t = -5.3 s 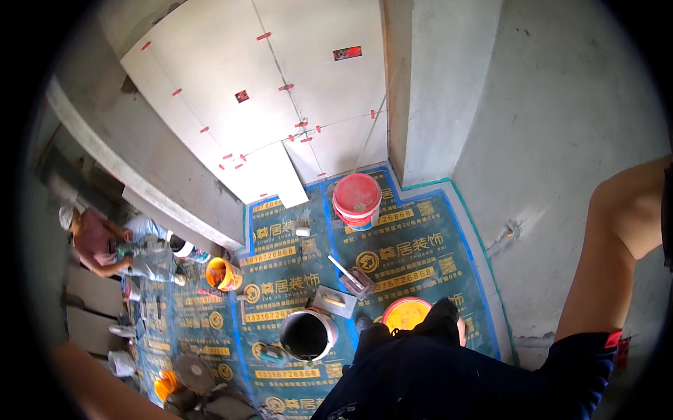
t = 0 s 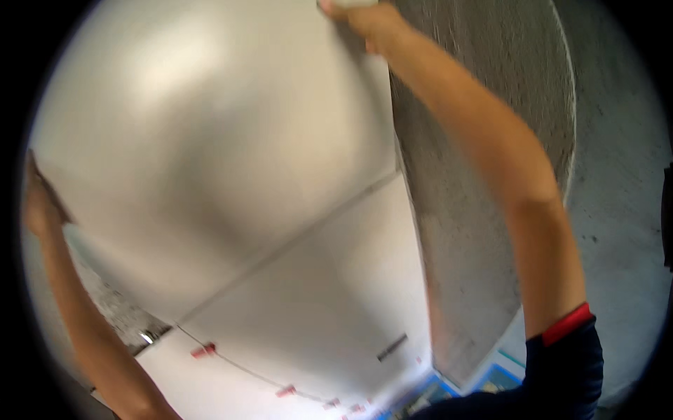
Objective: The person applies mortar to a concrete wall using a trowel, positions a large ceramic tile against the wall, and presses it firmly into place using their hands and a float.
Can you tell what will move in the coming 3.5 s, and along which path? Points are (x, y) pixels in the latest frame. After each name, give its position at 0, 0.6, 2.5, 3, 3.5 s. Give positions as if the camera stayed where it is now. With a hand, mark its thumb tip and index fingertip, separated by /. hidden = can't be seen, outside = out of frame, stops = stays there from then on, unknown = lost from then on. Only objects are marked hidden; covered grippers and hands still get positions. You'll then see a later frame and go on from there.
large white ceramic tile: (216, 131) (209, 109) (302, 150) (235, 218) (222, 215)
left hand: (43, 158)/(52, 177) (64, 149)/(72, 187) unknown
right hand: (323, 14)/(360, 24) (311, 67)/(359, 45) (409, 179)/(423, 164) unknown

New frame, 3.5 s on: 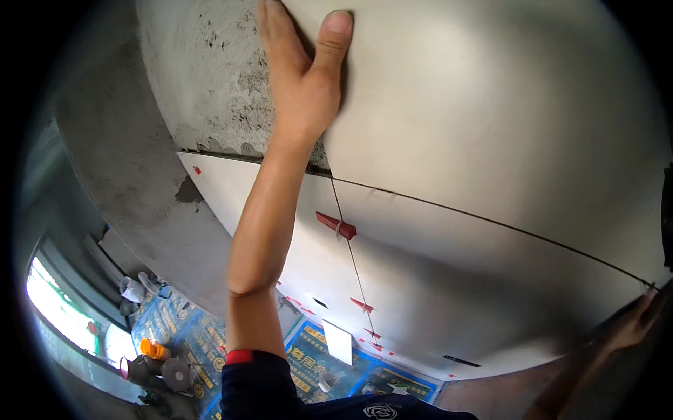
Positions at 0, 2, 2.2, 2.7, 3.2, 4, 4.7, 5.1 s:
large white ceramic tile: (484, 89) outside outside outside outside (544, 37) (552, 71) (593, 56)
left hand: (349, 12)/outside (355, 38)/(271, 15) (364, 32)/(291, 12) (363, 30)/(289, 10) (365, 35)/(289, 14) (363, 41)/(288, 13) (373, 72)/(323, 12) (360, 71)/(316, 15)

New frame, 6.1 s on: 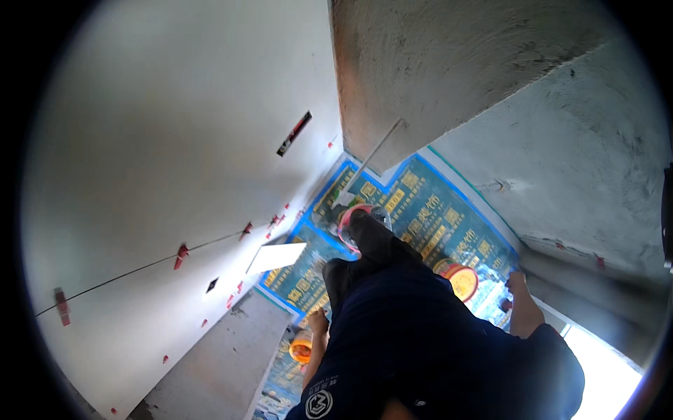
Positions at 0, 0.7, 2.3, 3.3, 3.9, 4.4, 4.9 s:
red rubber float with white handle: hidden hidden (400, 278) (328, 216) hidden hidden hidden
left hand: (318, 306)/(317, 311) (368, 296)/(373, 304) (395, 313)/(393, 315) (208, 314)/(203, 317) unknown
right hand: (507, 271)/(505, 275) (431, 191)/(443, 195) (387, 273)/(391, 268) (381, 253)/(377, 252) unknown

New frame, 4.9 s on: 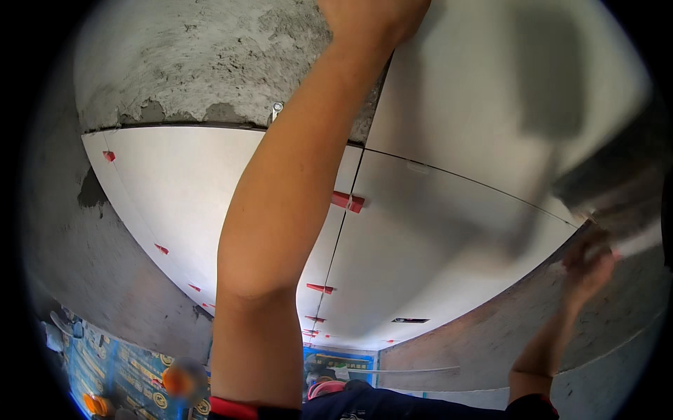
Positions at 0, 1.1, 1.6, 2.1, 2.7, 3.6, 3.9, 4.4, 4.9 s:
red rubber float with white handle: (626, 194) (604, 134) (595, 16) hidden hidden (634, 87) (629, 124) (562, 135) (539, 123)
right hand: (607, 251)/(590, 237) (644, 144)/(626, 167) (631, 78)/(619, 107) unknown

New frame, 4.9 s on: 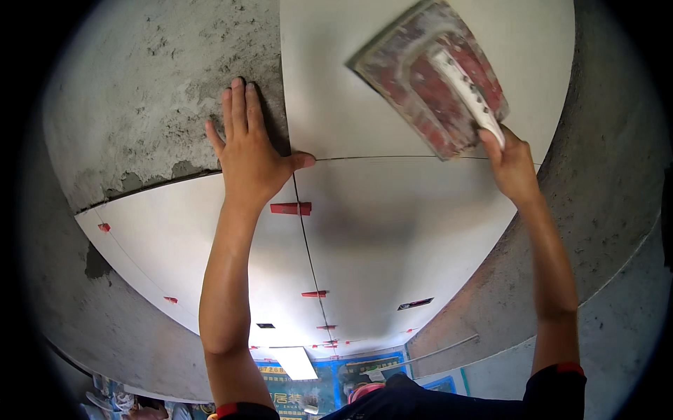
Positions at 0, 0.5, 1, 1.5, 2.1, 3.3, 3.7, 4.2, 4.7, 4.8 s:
red rubber float with white handle: (433, 82) (459, 91) (601, 104) (479, 60) (444, 82) (576, 53) outside outside outside outside
left hand: (308, 157)/(250, 87) (292, 130)/(251, 81) (290, 123)/(256, 84) (293, 130)/(257, 82) (316, 136)/(267, 77) (297, 167)/(245, 98) (308, 159)/(257, 94) unknown
right hand: (490, 140)/(494, 133) (507, 139)/(511, 165) (594, 145)/(576, 139) (533, 114)/(520, 138) (474, 103)/(474, 124) (590, 127)/(550, 135) outside/(494, 28) outside outside unknown

